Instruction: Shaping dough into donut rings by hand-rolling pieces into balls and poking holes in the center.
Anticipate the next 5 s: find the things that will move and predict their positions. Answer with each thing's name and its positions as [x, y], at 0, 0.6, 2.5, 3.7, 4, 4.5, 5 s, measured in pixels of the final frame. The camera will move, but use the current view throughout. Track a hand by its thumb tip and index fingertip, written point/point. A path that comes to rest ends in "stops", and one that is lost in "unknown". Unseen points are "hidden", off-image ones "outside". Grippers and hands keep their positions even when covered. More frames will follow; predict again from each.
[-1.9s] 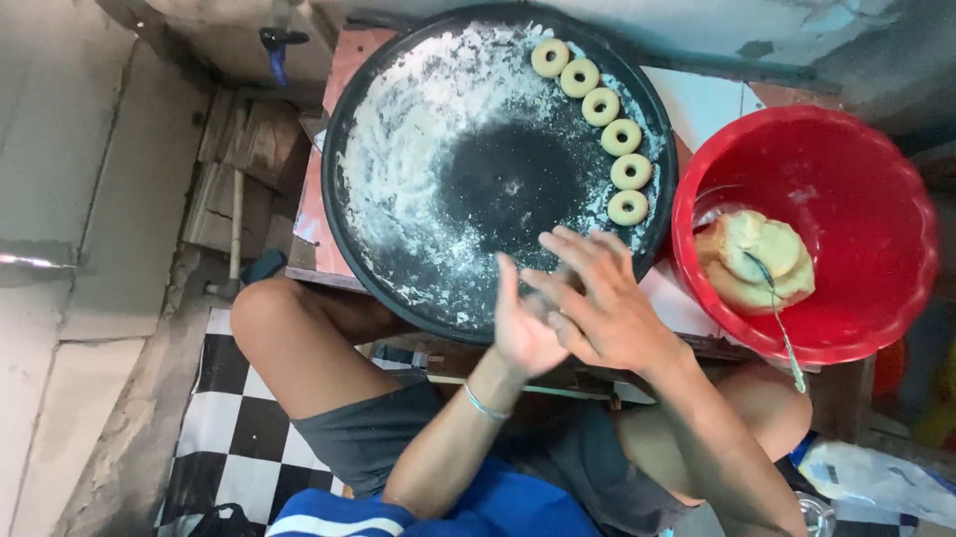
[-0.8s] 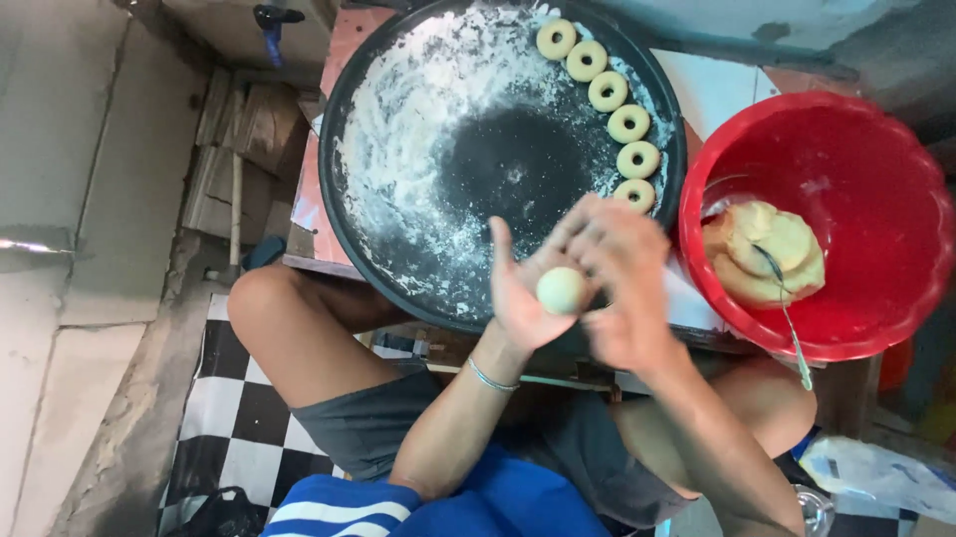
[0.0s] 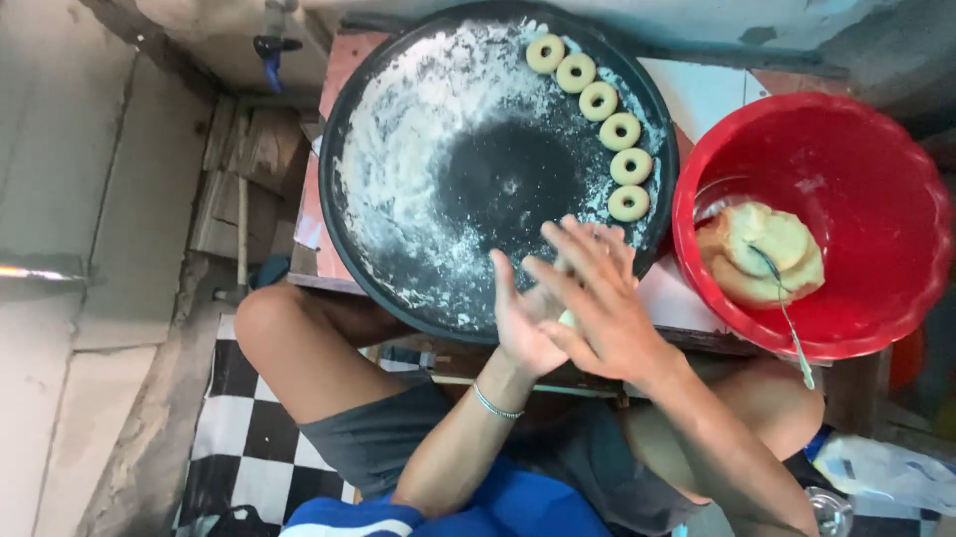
left hand: [483, 255]/[584, 228] [483, 251]/[582, 220] [479, 256]/[563, 234] [472, 255]/[564, 216] [472, 256]/[567, 227] [489, 253]/[578, 222] [476, 249]/[570, 219]
right hand: [537, 333]/[514, 275] [524, 344]/[496, 312] [547, 333]/[521, 282] [522, 348]/[502, 303] [540, 345]/[521, 305] [521, 366]/[489, 331] [530, 347]/[503, 314]

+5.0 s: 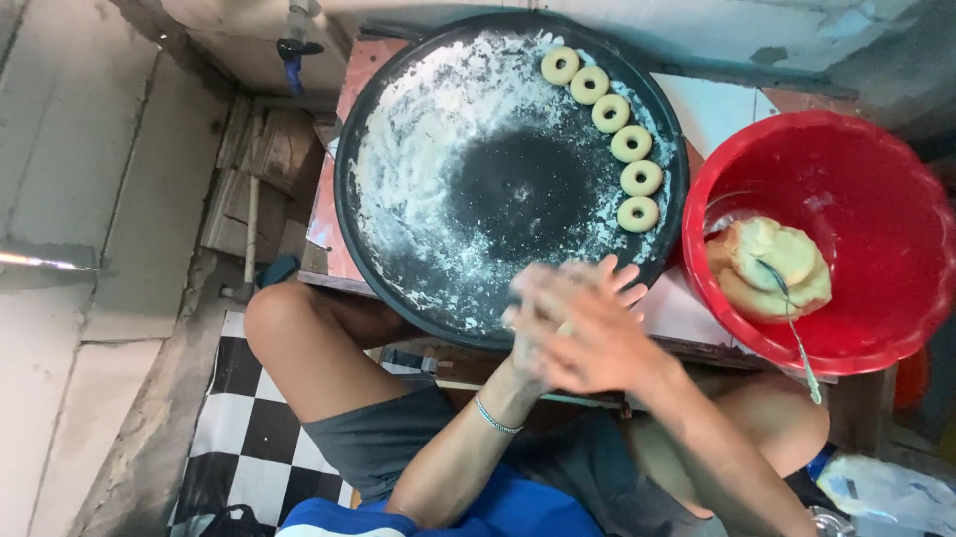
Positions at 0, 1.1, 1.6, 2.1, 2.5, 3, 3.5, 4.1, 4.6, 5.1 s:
left hand: [487, 249]/[580, 223] [521, 256]/[575, 237] [506, 255]/[598, 240] [504, 255]/[594, 245] [511, 259]/[605, 241] [481, 257]/[580, 222] [502, 263]/[589, 229] [487, 258]/[580, 232] [489, 250]/[578, 220] [498, 255]/[589, 233]
right hand: [538, 347]/[513, 315] [528, 357]/[503, 326] [523, 347]/[512, 316] [535, 331]/[517, 288] [525, 348]/[506, 296] [544, 342]/[515, 295] [517, 382]/[478, 331] [545, 329]/[525, 281] [524, 365]/[496, 325] [526, 354]/[502, 317]

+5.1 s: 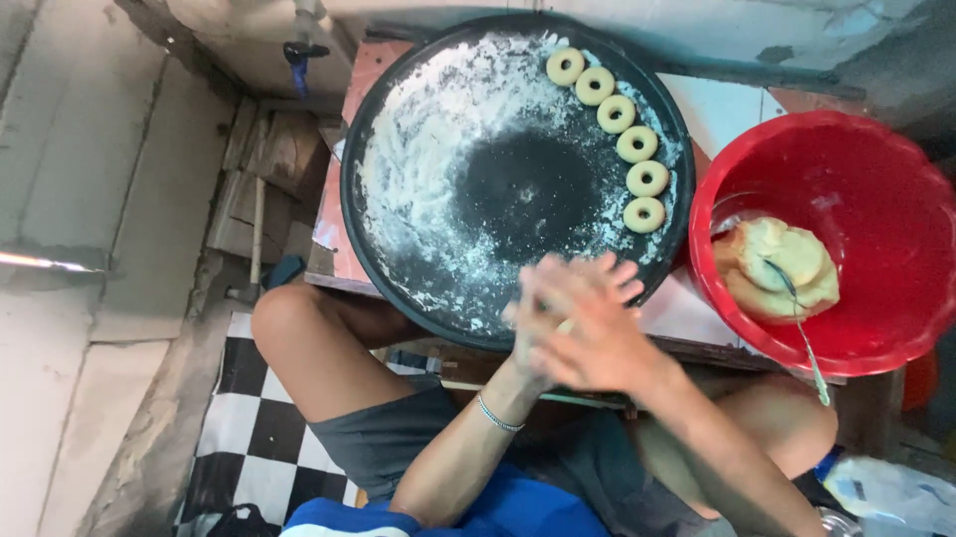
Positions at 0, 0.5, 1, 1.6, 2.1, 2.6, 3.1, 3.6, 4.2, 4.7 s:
small pale dough ball: [566, 325] [584, 335] [604, 346] [575, 329] [592, 337] [590, 327] [582, 328] hidden hidden hidden
left hand: [505, 257]/[595, 236] [521, 255]/[592, 251] [533, 244]/[631, 214] [529, 230]/[624, 215] [524, 245]/[625, 230] [529, 264]/[615, 237] [504, 255]/[605, 226] [510, 261]/[597, 232] [510, 272]/[601, 243] [505, 269]/[604, 248]
right hand: [532, 355]/[509, 318] [607, 362]/[572, 304] [593, 366]/[557, 316] [554, 350]/[538, 326] [571, 371]/[536, 321] [571, 354]/[534, 315] [557, 358]/[526, 315] [558, 376]/[515, 329] [555, 363]/[520, 314] [556, 347]/[531, 301]

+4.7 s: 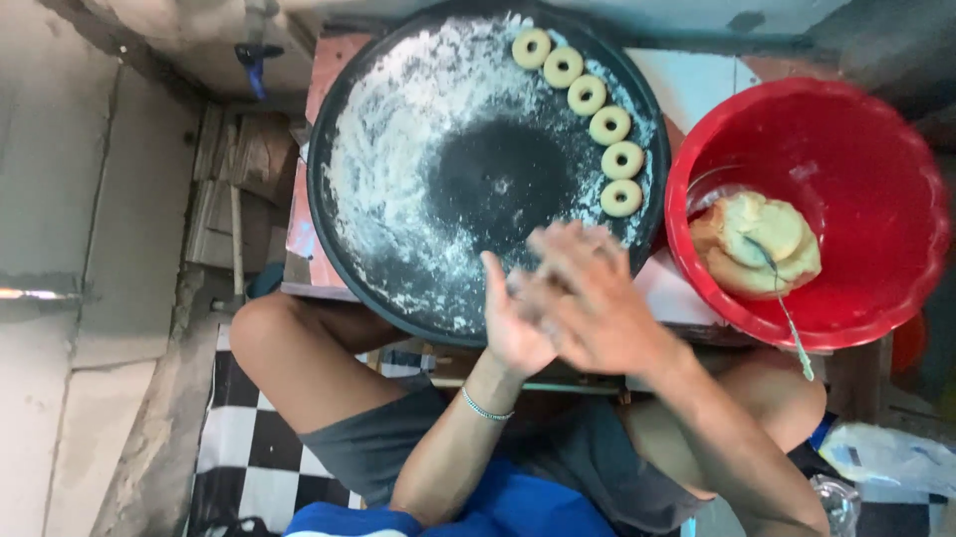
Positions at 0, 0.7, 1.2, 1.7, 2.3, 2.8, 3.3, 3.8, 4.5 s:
small pale dough ball: hidden [564, 312] [540, 321] [549, 330] [533, 322] [554, 320] [538, 320] [543, 313] [551, 303]
left hand: [479, 258]/[578, 228] [479, 266]/[566, 231] [472, 257]/[575, 224] [497, 262]/[582, 231] [476, 252]/[571, 228] [481, 266]/[562, 225] [481, 258]/[569, 226] [486, 253]/[581, 231] [476, 240]/[571, 209]
right hand: [533, 333]/[505, 289] [541, 333]/[506, 284] [525, 367]/[482, 332] [524, 368]/[479, 323] [491, 368]/[468, 318] [518, 346]/[494, 293] [509, 346]/[481, 311] [516, 340]/[490, 304] [520, 326]/[513, 271]

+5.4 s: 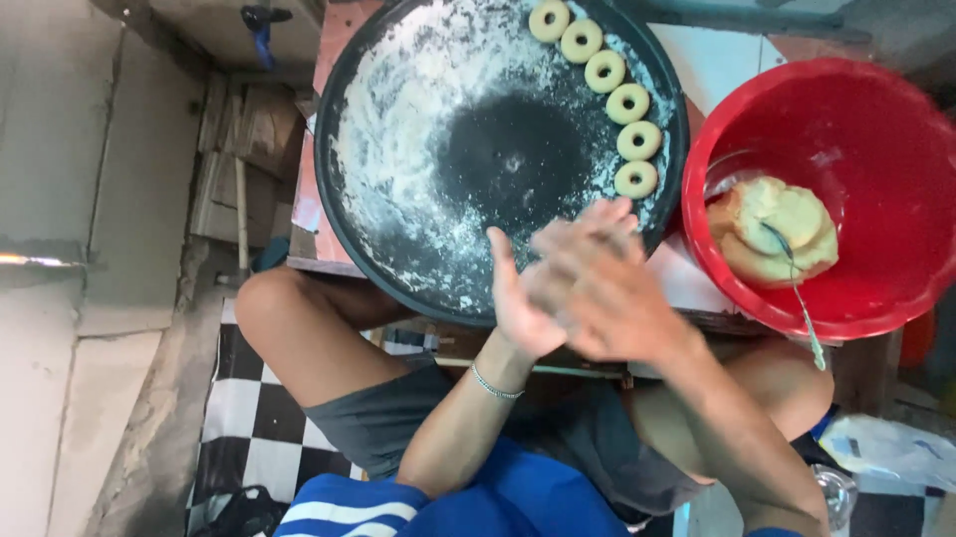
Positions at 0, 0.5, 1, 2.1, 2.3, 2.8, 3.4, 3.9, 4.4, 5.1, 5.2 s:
small pale dough ball: hidden hidden [575, 300] [573, 289] [557, 310] [553, 312] [549, 315] [575, 298] hidden hidden hidden
left hand: [491, 229]/[605, 205] [482, 218]/[592, 194] [499, 236]/[590, 220] [495, 236]/[597, 210] [500, 236]/[601, 213] [508, 234]/[601, 213] [497, 226]/[590, 207] [490, 233]/[599, 213] [480, 230]/[580, 197] [477, 220]/[577, 197] [476, 217]/[577, 194]
right hand: [551, 331]/[524, 286] [527, 368]/[488, 324] [546, 322]/[520, 273] [537, 324]/[507, 283] [520, 341]/[492, 302] [543, 313]/[517, 267] [529, 327]/[502, 286] [544, 320]/[514, 276] [530, 333]/[503, 298] [534, 321]/[512, 282] [517, 351]/[493, 314]

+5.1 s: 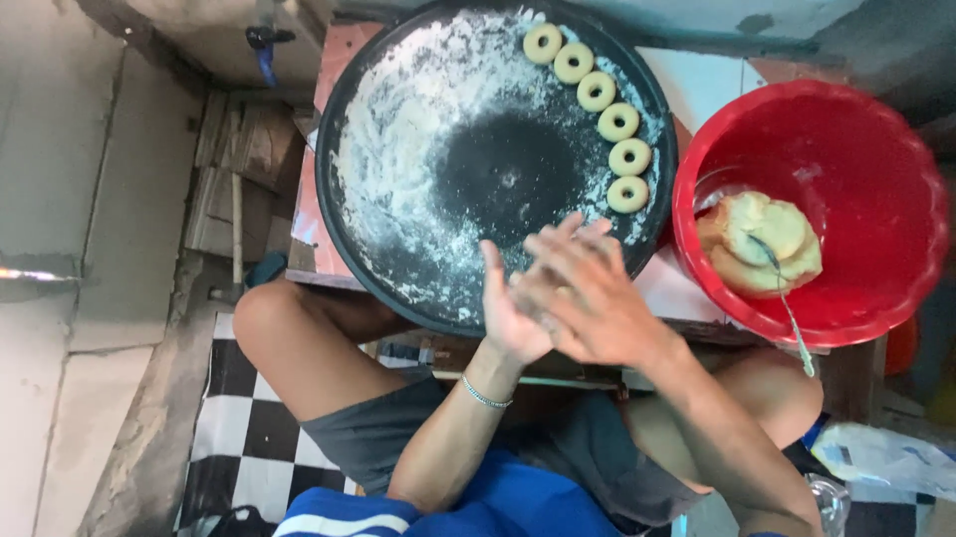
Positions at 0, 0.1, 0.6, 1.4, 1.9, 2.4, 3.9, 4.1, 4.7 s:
left hand: [478, 237]/[573, 215] [476, 235]/[573, 212] [492, 255]/[588, 233] [493, 269]/[589, 241] [492, 255]/[595, 232] [490, 256]/[584, 226] [496, 250]/[593, 225] [487, 245]/[584, 218] [483, 259]/[578, 224]
right hand: [534, 333]/[512, 297] [519, 363]/[494, 328] [521, 344]/[499, 309] [521, 345]/[500, 303] [511, 351]/[484, 329] [524, 347]/[497, 313] [529, 339]/[503, 305] [525, 360]/[488, 323] [542, 336]/[508, 291]

